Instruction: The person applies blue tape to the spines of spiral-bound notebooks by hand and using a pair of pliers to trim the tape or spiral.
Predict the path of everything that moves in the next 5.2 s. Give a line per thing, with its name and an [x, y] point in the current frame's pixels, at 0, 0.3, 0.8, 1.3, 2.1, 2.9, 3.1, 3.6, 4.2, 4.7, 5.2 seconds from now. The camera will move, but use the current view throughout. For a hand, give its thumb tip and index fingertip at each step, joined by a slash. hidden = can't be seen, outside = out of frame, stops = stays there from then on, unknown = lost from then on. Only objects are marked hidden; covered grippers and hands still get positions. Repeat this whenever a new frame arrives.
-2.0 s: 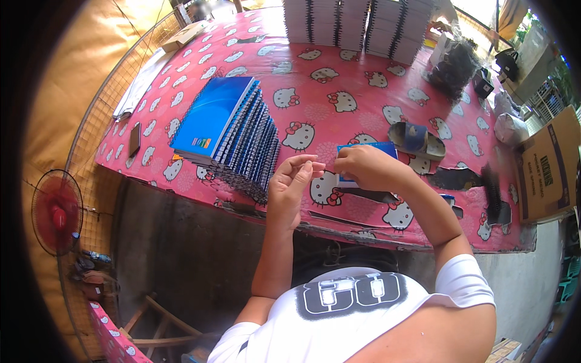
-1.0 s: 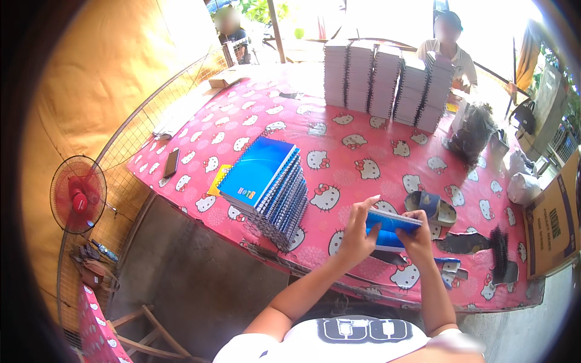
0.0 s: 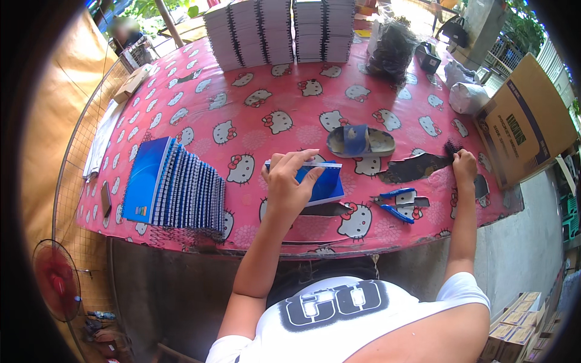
blue slide sandal: [360, 142] [360, 142] [360, 142] [360, 142] [360, 142] [360, 142] [348, 141] [398, 124] [327, 130] [351, 124] [358, 140]
blue-handled pliers: [393, 203] [393, 203] [393, 203] [393, 203] [393, 203] [393, 203] [393, 203] [393, 203] [393, 203] [393, 203] [382, 184]
blue notebook: [309, 172] [309, 174] [309, 175] [310, 173] [313, 176] [314, 175] [310, 177] [318, 177] [315, 178] [315, 174] [296, 154]
black spiral coil: [452, 152] [450, 149] [361, 166] [358, 167] [354, 163] [348, 164] [349, 166] [352, 172] [317, 161] [315, 157] [301, 143]
left hand: [322, 169]/[316, 159] [324, 168]/[316, 160] [326, 172]/[316, 163] [329, 171]/[318, 166] [331, 171]/[321, 164] [327, 173]/[323, 162] [324, 180]/[319, 170] [326, 173]/[313, 164] [296, 168]/[288, 156] [292, 173]/[286, 160] [296, 170]/[287, 165]
right hand: [453, 154]/[457, 155] [451, 151]/[453, 146] [352, 167]/[349, 156] [349, 162]/[342, 161] [338, 172]/[343, 158] [338, 163]/[340, 162] [359, 150]/[360, 142] [373, 142]/[376, 122] [347, 144]/[339, 123] [374, 137]/[370, 119] [383, 195]/[386, 172]

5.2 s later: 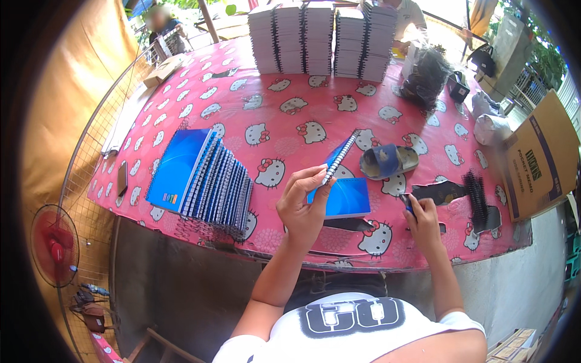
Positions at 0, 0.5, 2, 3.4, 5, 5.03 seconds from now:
blue-handled pliers: [409, 206] [358, 202] [412, 220] stops
blue notebook: [333, 166] [338, 174] [177, 170] stops
blue notebook: [346, 198] [346, 198] [346, 198] [338, 196] [338, 188] [337, 188]
black spiral coil: [340, 157] [346, 163] [203, 174] hidden hidden hidden
left hand: [331, 182]/[325, 176] [333, 188]/[331, 181] [141, 192]/[156, 185] [298, 205]/[288, 185] [351, 188]/[346, 182] [350, 188]/[345, 182]
right hand: [404, 217]/[410, 195] [351, 214]/[357, 190] [196, 122]/[201, 121] [325, 215]/[316, 207] [471, 191]/[476, 189] [471, 190]/[475, 189]

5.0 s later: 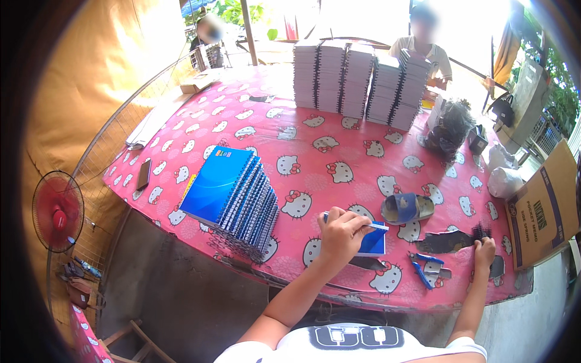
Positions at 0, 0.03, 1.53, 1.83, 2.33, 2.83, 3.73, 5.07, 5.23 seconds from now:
blue-handled pliers: [423, 267] [423, 267] [423, 267] [423, 267] [423, 267] [423, 267] [423, 267] [401, 253] [374, 252]
blue notebook: [359, 228] [358, 228] [357, 229] [357, 230] [355, 230] [355, 231] [365, 231] [353, 214] [351, 215]
black spiral coil: [479, 235] [480, 232] [402, 226] [399, 231] [393, 232] [391, 233] [389, 233] [360, 206] [360, 207]
left hand: [371, 230]/[367, 223] [370, 230]/[367, 223] [375, 231]/[366, 225] [374, 230]/[366, 224] [368, 235]/[366, 224] [365, 234]/[366, 224] [377, 230]/[370, 215] [352, 228]/[348, 221] [351, 231]/[348, 224]
right hand: [479, 241]/[484, 240] [479, 241]/[483, 240] [396, 230]/[399, 219] [391, 236]/[390, 229] [379, 233]/[385, 223] [378, 229]/[382, 228] [405, 220]/[403, 204] [395, 260]/[405, 241] [364, 262]/[376, 234]

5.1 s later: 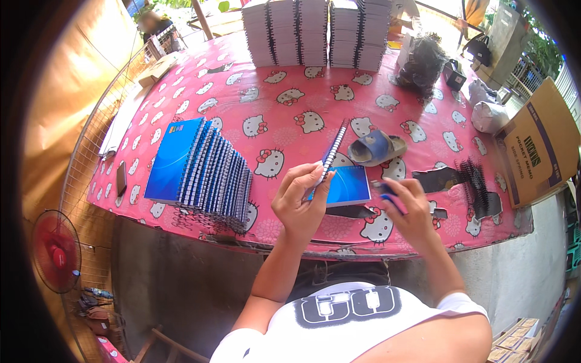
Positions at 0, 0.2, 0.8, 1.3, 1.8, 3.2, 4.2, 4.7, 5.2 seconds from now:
blue-handled pliers: [389, 195] [352, 195] [398, 201] [403, 217] stops
blue notebook: [329, 160] [326, 161] [158, 154] [172, 158] stops
black spiral coil: [334, 150] [333, 151] [127, 140] [150, 153] [150, 153] hidden hidden hidden hidden
black spiral coil: hidden hidden hidden hidden hidden [459, 168] [385, 171] [382, 171] [380, 173]
left hand: [330, 175]/[323, 168] [328, 178]/[323, 170] [117, 185]/[124, 197] [140, 171]/[134, 162] [267, 198]/[265, 181] [356, 181]/[352, 176] [360, 176]/[350, 172] stops
right hand: [385, 204]/[392, 182] [349, 210]/[356, 177] [397, 209]/[404, 194] [326, 205]/[313, 198] [324, 200]/[315, 193] [456, 168]/[462, 164] [372, 180]/[368, 165] [368, 171]/[368, 168] [367, 178]/[369, 170]

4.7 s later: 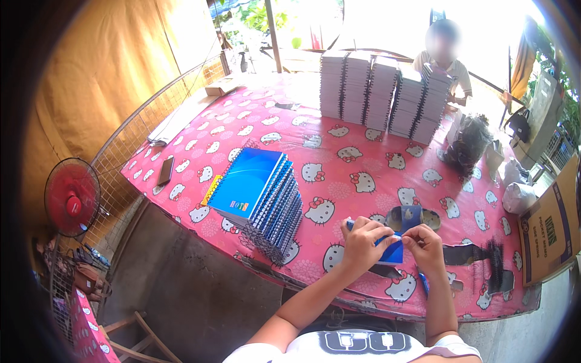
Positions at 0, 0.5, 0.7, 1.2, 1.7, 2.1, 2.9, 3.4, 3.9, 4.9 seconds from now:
blue slide sandal: [413, 218] [413, 218] [413, 218] [413, 218] [413, 218] [412, 219] [414, 212] [406, 210] [425, 227] [425, 227]
blue-handled pliers: [424, 282] [424, 282] [424, 282] [424, 282] [424, 282] [424, 282] [424, 282] [424, 282] [426, 274] [403, 274]
blue notebook: [379, 241] [380, 241] [380, 242] [380, 241] [379, 241] [376, 241] [388, 241] [381, 243] [383, 239] [371, 227]
black spiral coil: [416, 240] [414, 241] [415, 241] [409, 240] [408, 240] [405, 246] [399, 232] [385, 230] [387, 225] [376, 222]
left hand: [397, 240]/[389, 234] [395, 240]/[390, 233] [396, 239]/[391, 233] [388, 240]/[387, 233] [388, 241]/[386, 234] [383, 245]/[383, 234] [393, 234]/[389, 217] [362, 228]/[360, 210] [368, 226]/[364, 218] [366, 239]/[363, 234]
right hand: [404, 238]/[405, 235] [402, 243]/[405, 237] [402, 246]/[406, 238] [399, 241]/[404, 235] [399, 240]/[403, 238] [434, 227]/[436, 211] [423, 224]/[421, 207] [406, 223]/[403, 205] [425, 282]/[436, 261] [398, 284]/[406, 267]

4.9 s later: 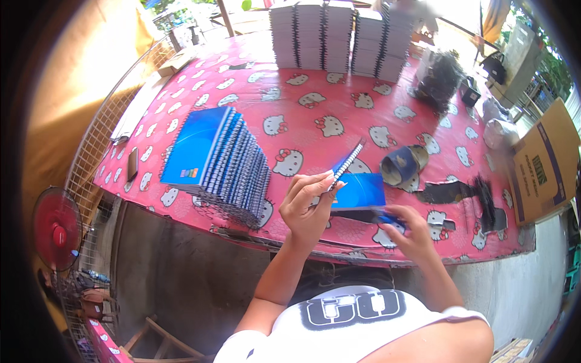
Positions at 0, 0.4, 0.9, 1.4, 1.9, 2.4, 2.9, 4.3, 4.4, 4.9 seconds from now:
blue-handled pliers: [389, 219] [424, 230] stops
blue notebook: [342, 171] [328, 205] [202, 146] stops
black spiral coil: [347, 163] [295, 159] [231, 156] hidden hidden hidden hidden hidden hidden hidden
left hand: [339, 185]/[335, 180] [320, 219]/[312, 202] [150, 158]/[171, 153] [233, 271]/[228, 226] [295, 185]/[295, 172] [330, 171]/[323, 163] [336, 187]/[336, 166] [371, 186]/[366, 177] [369, 188]/[364, 178] [369, 191]/[367, 182]
right hand: [385, 229]/[390, 210] [351, 214]/[320, 198] [216, 107]/[219, 102] [337, 212]/[326, 202] [338, 211]/[327, 202] [347, 208]/[337, 191] [362, 191]/[366, 178] [389, 184]/[387, 175] [384, 184]/[386, 174] [377, 188]/[383, 181]

